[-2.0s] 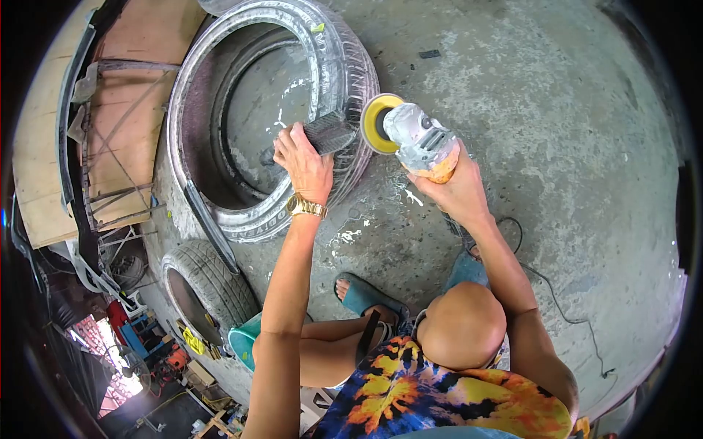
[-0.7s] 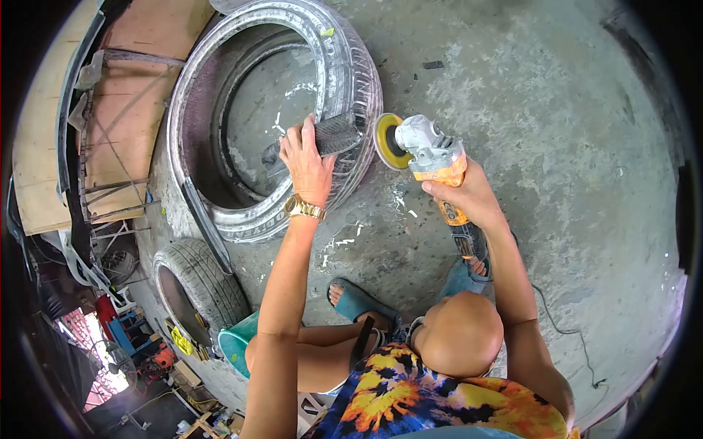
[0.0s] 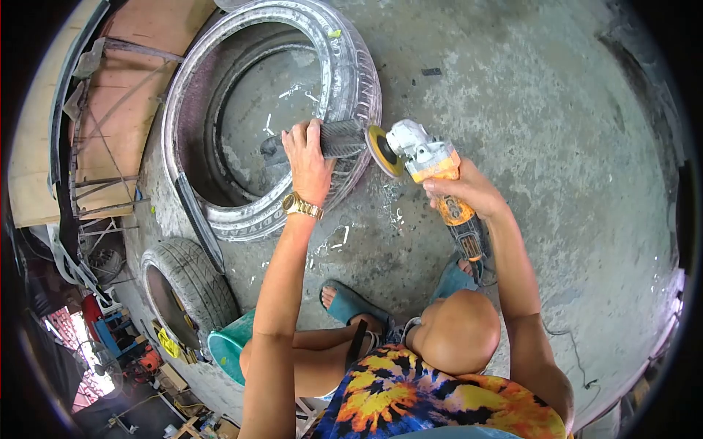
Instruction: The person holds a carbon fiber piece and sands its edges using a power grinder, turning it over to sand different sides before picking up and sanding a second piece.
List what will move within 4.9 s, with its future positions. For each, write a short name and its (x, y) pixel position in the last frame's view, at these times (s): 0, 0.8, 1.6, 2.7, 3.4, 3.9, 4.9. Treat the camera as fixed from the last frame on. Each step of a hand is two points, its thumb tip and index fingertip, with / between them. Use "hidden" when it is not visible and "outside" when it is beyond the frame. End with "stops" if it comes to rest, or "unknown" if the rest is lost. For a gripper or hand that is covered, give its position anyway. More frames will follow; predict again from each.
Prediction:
orange angle grinder with yellow disc: (438, 176) (438, 140) (439, 149) (457, 181) (458, 185) (443, 188) (439, 197)
long black carbon fiber piece: (314, 143) (315, 142) (316, 139) (309, 156) (323, 160) (327, 173) (330, 199)
left hand: (329, 154)/(319, 118) (328, 152)/(326, 117) (327, 147)/(327, 115) (353, 158)/(319, 117) (337, 159)/(315, 156) (340, 172)/(334, 136) (338, 162)/(324, 130)
right hand: (426, 188)/(424, 168) (424, 163)/(451, 139) (423, 165)/(440, 142) (442, 194)/(454, 168) (447, 194)/(446, 180) (443, 185)/(426, 180) (430, 200)/(423, 187)

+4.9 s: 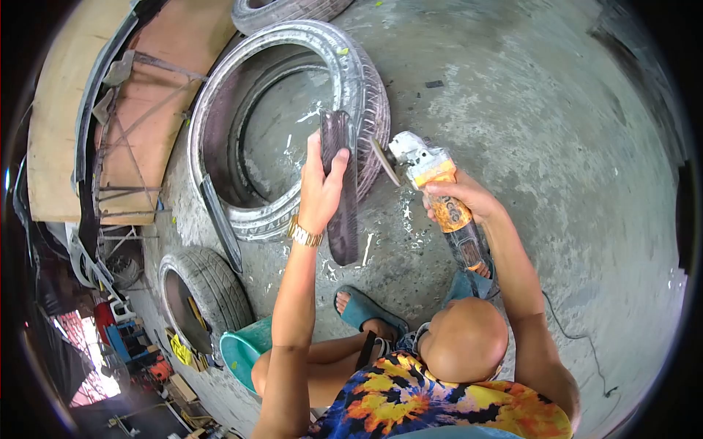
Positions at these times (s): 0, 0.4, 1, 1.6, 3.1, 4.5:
orange angle grinder with yellow disc: (438, 184) (451, 194) (448, 212) (436, 215) (412, 158) (388, 126)
long black carbon fiber piece: (339, 187) (336, 187) (330, 153) (330, 151) (327, 133) (328, 130)
left hand: (345, 153)/(333, 127) (329, 145)/(320, 128) (300, 110)/(299, 103) (303, 106)/(302, 99) (297, 100)/(276, 101) (304, 97)/(287, 91)
right hand: (429, 185)/(424, 178) (443, 193)/(438, 189) (447, 212)/(434, 211) (432, 218)/(422, 214) (403, 180)/(425, 154) (379, 148)/(401, 120)

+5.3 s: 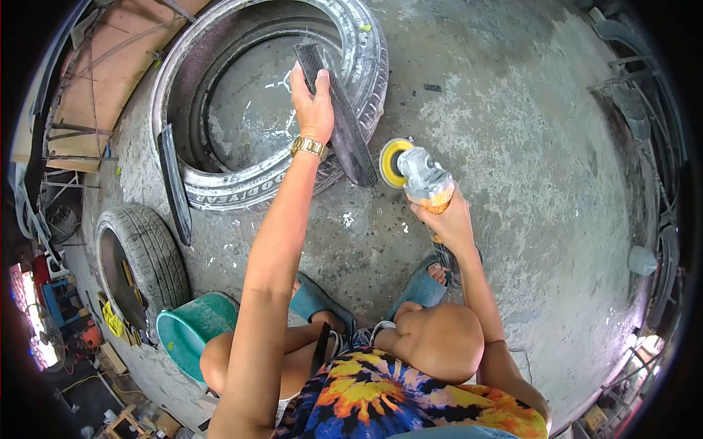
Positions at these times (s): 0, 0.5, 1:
orange angle grinder with yellow disc: (429, 189) (413, 166) (403, 131)
right hand: (415, 205)/(433, 183) (399, 185)/(423, 166) (390, 150)/(418, 130)

